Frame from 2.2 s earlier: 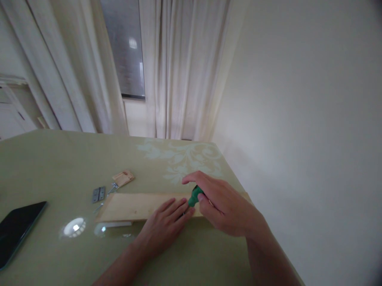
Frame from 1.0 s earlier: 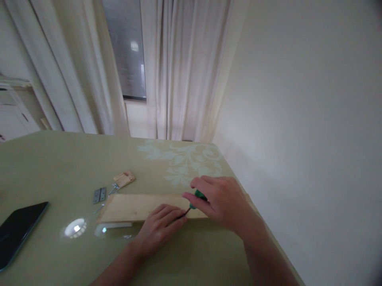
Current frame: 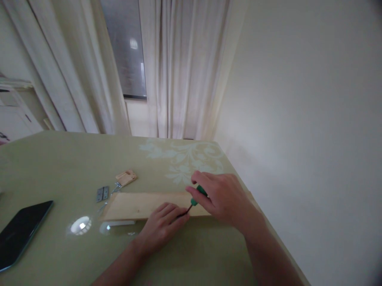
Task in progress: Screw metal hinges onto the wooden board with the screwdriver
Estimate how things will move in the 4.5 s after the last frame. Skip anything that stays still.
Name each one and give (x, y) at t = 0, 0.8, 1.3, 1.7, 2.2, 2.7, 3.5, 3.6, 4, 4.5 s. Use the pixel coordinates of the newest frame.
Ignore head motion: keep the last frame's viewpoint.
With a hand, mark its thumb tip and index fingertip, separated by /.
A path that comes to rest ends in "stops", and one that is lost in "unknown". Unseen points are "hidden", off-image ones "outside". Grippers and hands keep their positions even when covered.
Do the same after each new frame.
green-handled screwdriver: (195, 200) (199, 200) (201, 202) (206, 201) (208, 202) (199, 199) (191, 197) (188, 195) (194, 195) (193, 200)
left hand: (184, 223)/(190, 218) (184, 223)/(189, 219) (184, 223)/(189, 219) (183, 223)/(190, 218) (183, 223)/(190, 218) (182, 221)/(186, 222) (186, 218)/(182, 221) stops
right hand: (190, 191)/(193, 188) (197, 203)/(191, 189) (197, 204)/(191, 191) (196, 200)/(195, 186) (195, 202)/(195, 192) (198, 201)/(191, 195) (177, 192)/(192, 188) (177, 195)/(187, 184) (185, 193)/(199, 179) (189, 202)/(200, 184)

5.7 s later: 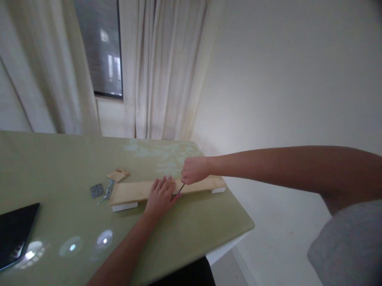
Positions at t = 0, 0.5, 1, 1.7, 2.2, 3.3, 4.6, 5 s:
green-handled screwdriver: (184, 183) (188, 177) (197, 183) (210, 191) (190, 172) (193, 180) stops
left hand: (178, 193)/(176, 186) (179, 193)/(176, 185) (176, 194)/(176, 185) (173, 196)/(177, 189) (173, 196)/(178, 194) (176, 195)/(177, 194) (179, 195)/(180, 194) (179, 197)/(181, 195)

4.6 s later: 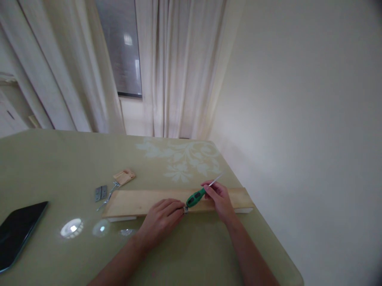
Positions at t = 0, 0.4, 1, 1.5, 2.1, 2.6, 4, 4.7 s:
green-handled screwdriver: (200, 194) (202, 194) (203, 195) (203, 195) (203, 196) (203, 197) (209, 192) (216, 186)
left hand: (184, 214)/(185, 213) (184, 216)/(187, 214) (184, 216)/(187, 215) (181, 215)/(187, 209) (177, 209)/(188, 198) (181, 211)/(185, 200) (184, 214)/(187, 212) (183, 215)/(187, 211)
right hand: (205, 185)/(202, 186) (206, 185)/(203, 185) (206, 185)/(204, 185) (205, 185)/(204, 186) (205, 186)/(204, 186) (205, 185)/(203, 185) (211, 181)/(212, 171) (217, 178)/(211, 174)

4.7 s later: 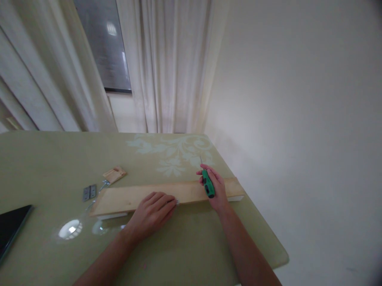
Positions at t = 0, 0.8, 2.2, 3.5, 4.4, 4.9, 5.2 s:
green-handled screwdriver: (206, 177) (207, 179) (221, 175) (170, 176) (168, 180) (168, 183) (169, 185)
left hand: (173, 207)/(177, 203) (173, 205)/(176, 193) (175, 206)/(175, 192) (173, 204)/(166, 192) (173, 205)/(166, 190) stops
right hand: (207, 169)/(202, 166) (206, 171)/(200, 167) (208, 167)/(204, 166) (162, 185)/(165, 169) (159, 179)/(170, 178) (161, 179)/(165, 179) (163, 182)/(166, 181)

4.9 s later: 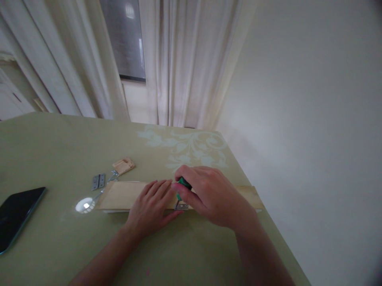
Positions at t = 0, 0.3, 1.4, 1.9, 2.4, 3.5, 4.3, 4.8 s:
green-handled screwdriver: (181, 191) (182, 194) (184, 192) (185, 195) (182, 200) (181, 198) (181, 196) (179, 194)
left hand: (181, 210)/(177, 190) (182, 209)/(177, 189) (181, 201)/(187, 202) (184, 204)/(186, 204) (183, 205)/(184, 205) (183, 204)/(184, 206) (183, 205)/(190, 205) (183, 206)/(187, 206)
right hand: (174, 187)/(177, 185) (175, 190)/(178, 187) (178, 206)/(181, 192) (182, 198)/(186, 191) (177, 206)/(182, 200) (174, 200)/(183, 194) (173, 203)/(170, 190) (175, 198)/(171, 192)

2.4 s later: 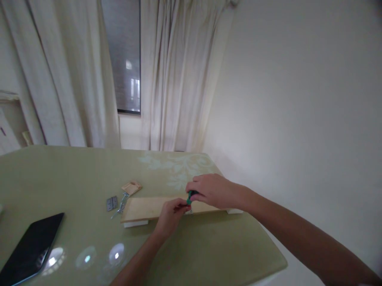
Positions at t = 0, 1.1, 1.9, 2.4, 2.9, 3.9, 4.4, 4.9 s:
left hand: (190, 206)/(190, 208) (190, 205)/(190, 208) (190, 205)/(194, 207) (190, 206)/(192, 208) (189, 207)/(191, 209) (187, 206)/(188, 212) (185, 208)/(185, 216) (186, 208)/(188, 214)
right hand: (190, 197)/(192, 196) (188, 194)/(192, 192) (188, 195)/(184, 190) (189, 192)/(185, 190) (188, 190)/(181, 187) (187, 190)/(186, 189) (188, 191)/(187, 189) (188, 194)/(187, 188)

